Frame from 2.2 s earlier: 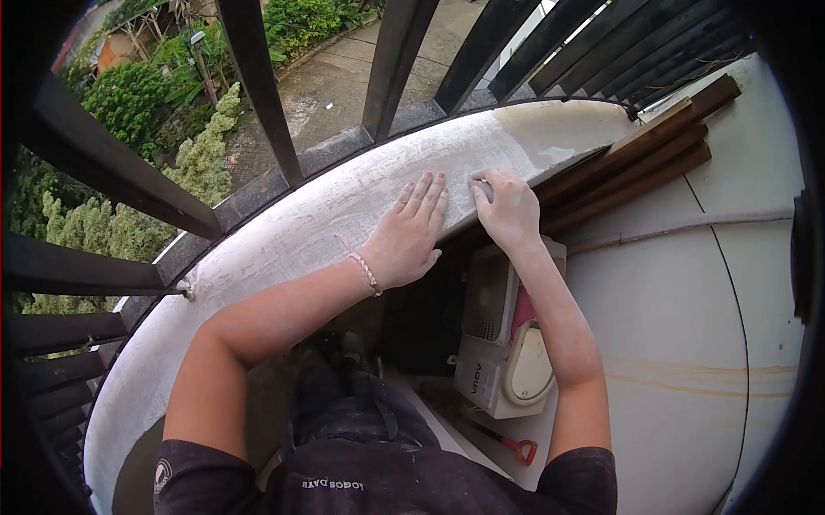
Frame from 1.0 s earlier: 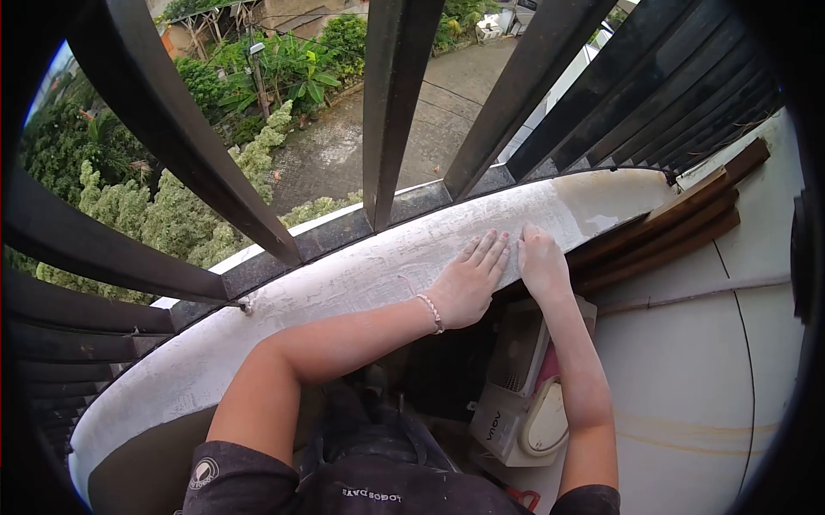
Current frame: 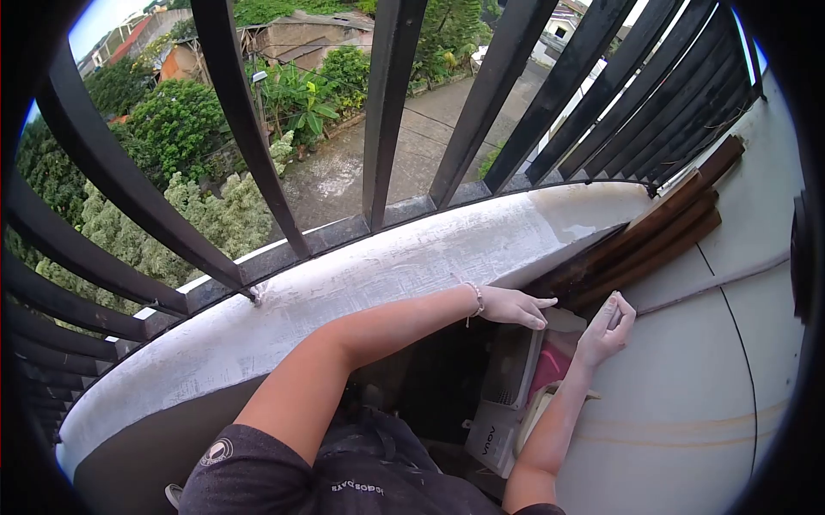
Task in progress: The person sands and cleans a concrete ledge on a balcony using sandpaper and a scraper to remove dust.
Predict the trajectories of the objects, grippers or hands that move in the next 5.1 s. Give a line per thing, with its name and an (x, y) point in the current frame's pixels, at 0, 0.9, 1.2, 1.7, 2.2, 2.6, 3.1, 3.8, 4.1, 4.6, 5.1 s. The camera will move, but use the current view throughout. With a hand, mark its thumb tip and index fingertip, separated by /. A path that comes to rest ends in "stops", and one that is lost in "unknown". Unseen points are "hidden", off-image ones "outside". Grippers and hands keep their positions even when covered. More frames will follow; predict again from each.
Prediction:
small folded piece of sandpaper: (615, 317) (556, 346) (493, 347) (329, 363) (219, 393) (180, 375) (133, 417) hidden hidden hidden hidden
left hand: (540, 327)/(546, 328) (402, 331)/(409, 287) (269, 361)/(256, 319) (109, 380)/(98, 379) (177, 390)/(155, 362) (94, 417)/(84, 410) (82, 441)/(78, 451) (79, 447)/(76, 456) (81, 446)/(76, 452) (101, 390)/(91, 393) (144, 392)/(128, 373)
right hand: (616, 300)/(615, 298) (552, 331)/(550, 327) (485, 333)/(480, 331) (313, 354)/(317, 357) (213, 403)/(217, 382) (178, 390)/(174, 355) (140, 424)/(119, 406) (92, 445)/(81, 437) (80, 431)/(71, 416) (114, 372)/(104, 352) (173, 352)/(172, 330)

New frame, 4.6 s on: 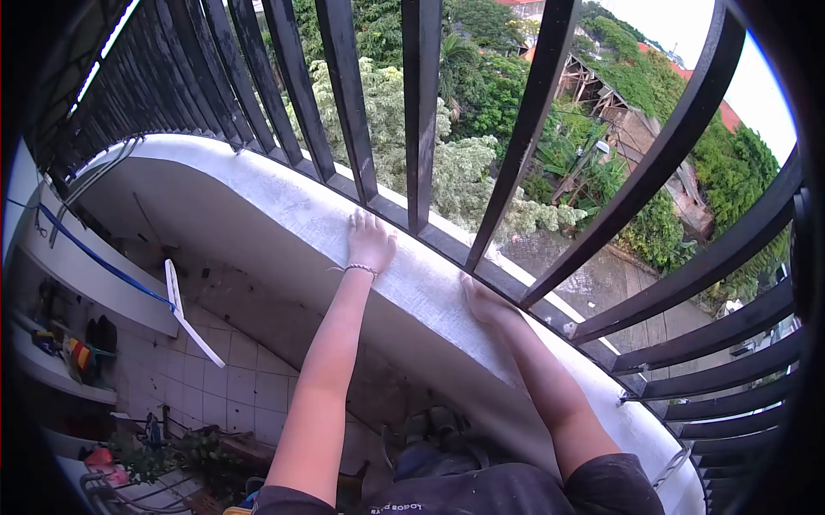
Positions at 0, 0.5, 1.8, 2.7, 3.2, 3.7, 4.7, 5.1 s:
left hand: (392, 235)/(370, 215) (483, 336)/(488, 305) (318, 235)/(293, 224) (314, 235)/(291, 238) (308, 232)/(283, 236) (309, 234)/(281, 236) (403, 312)/(376, 303) (378, 325)/(351, 307)
right hand: (463, 274)/(471, 248) (561, 365)/(568, 346) (421, 313)/(414, 276) (289, 206)/(288, 183) (256, 188)/(259, 169) (267, 190)/(261, 179) (337, 253)/(325, 234) (445, 351)/(436, 309)

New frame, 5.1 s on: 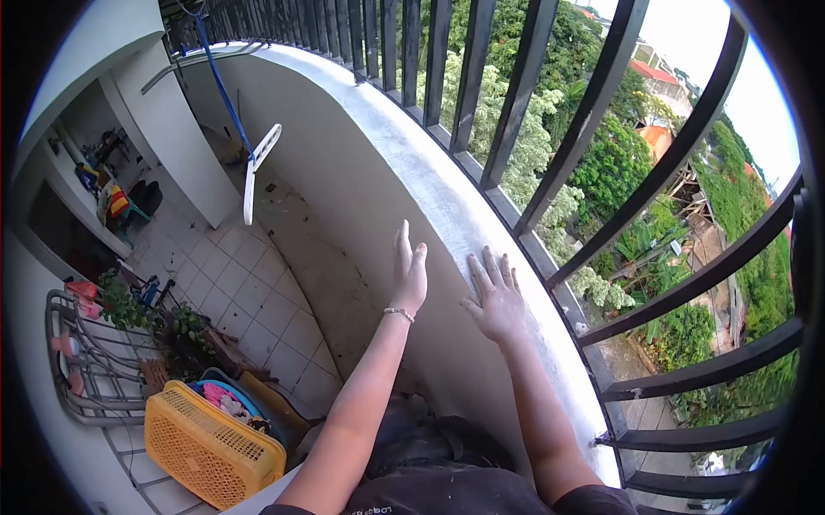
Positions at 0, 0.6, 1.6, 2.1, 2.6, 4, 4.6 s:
small folded piece of sandpaper: hidden (542, 413) (549, 418) (501, 385) (435, 347) (374, 322) (344, 309)
left hand: (421, 243)/(405, 222) (534, 350)/(552, 325) (546, 379)/(562, 339) (443, 320)/(448, 292) (318, 434)/(312, 434) (351, 405)/(344, 417) (346, 404)/(342, 409)
right hand: (465, 297)/(474, 255) (535, 407)/(546, 379) (541, 407)/(550, 386) (492, 373)/(486, 358) (425, 344)/(421, 339) (372, 327)/(367, 323) (346, 309)/(335, 302)

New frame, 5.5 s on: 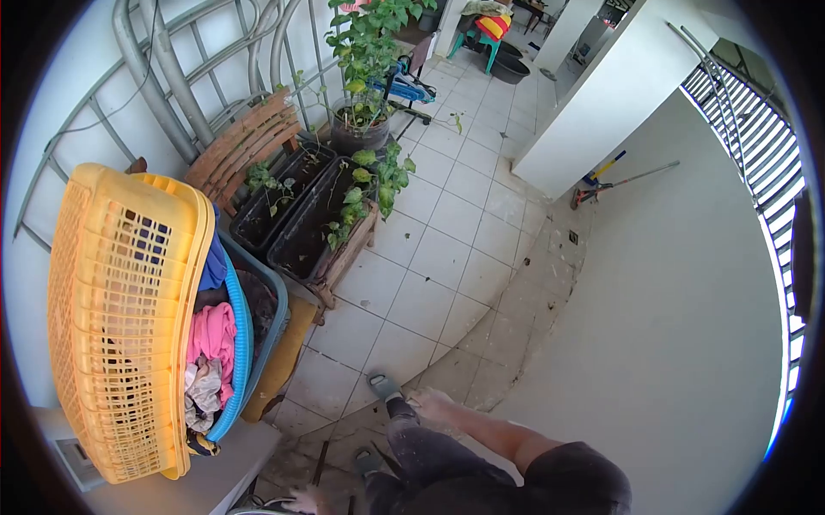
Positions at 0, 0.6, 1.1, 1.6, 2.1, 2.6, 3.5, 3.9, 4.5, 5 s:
small folded piece of sandpaper: hidden hidden hidden (413, 464) (423, 469) (419, 469) hidden hidden (343, 486) (350, 437)
left hand: (305, 493)/(284, 487) (358, 448)/(370, 405) (448, 447)/(437, 426) (419, 419)/(392, 401) (434, 429)/(411, 405) (434, 448)/(413, 432) (395, 452)/(372, 444) (334, 492)/(308, 471) outside/(302, 512) outside
right hand: (413, 411)/(410, 404) (411, 427)/(411, 424) (398, 444)/(388, 438) (405, 474)/(390, 470) (411, 489)/(404, 484) (407, 503)/(387, 496) (354, 499)/(346, 494) (339, 469)/(312, 462) (318, 483)/(304, 473) (324, 429)/(325, 429)

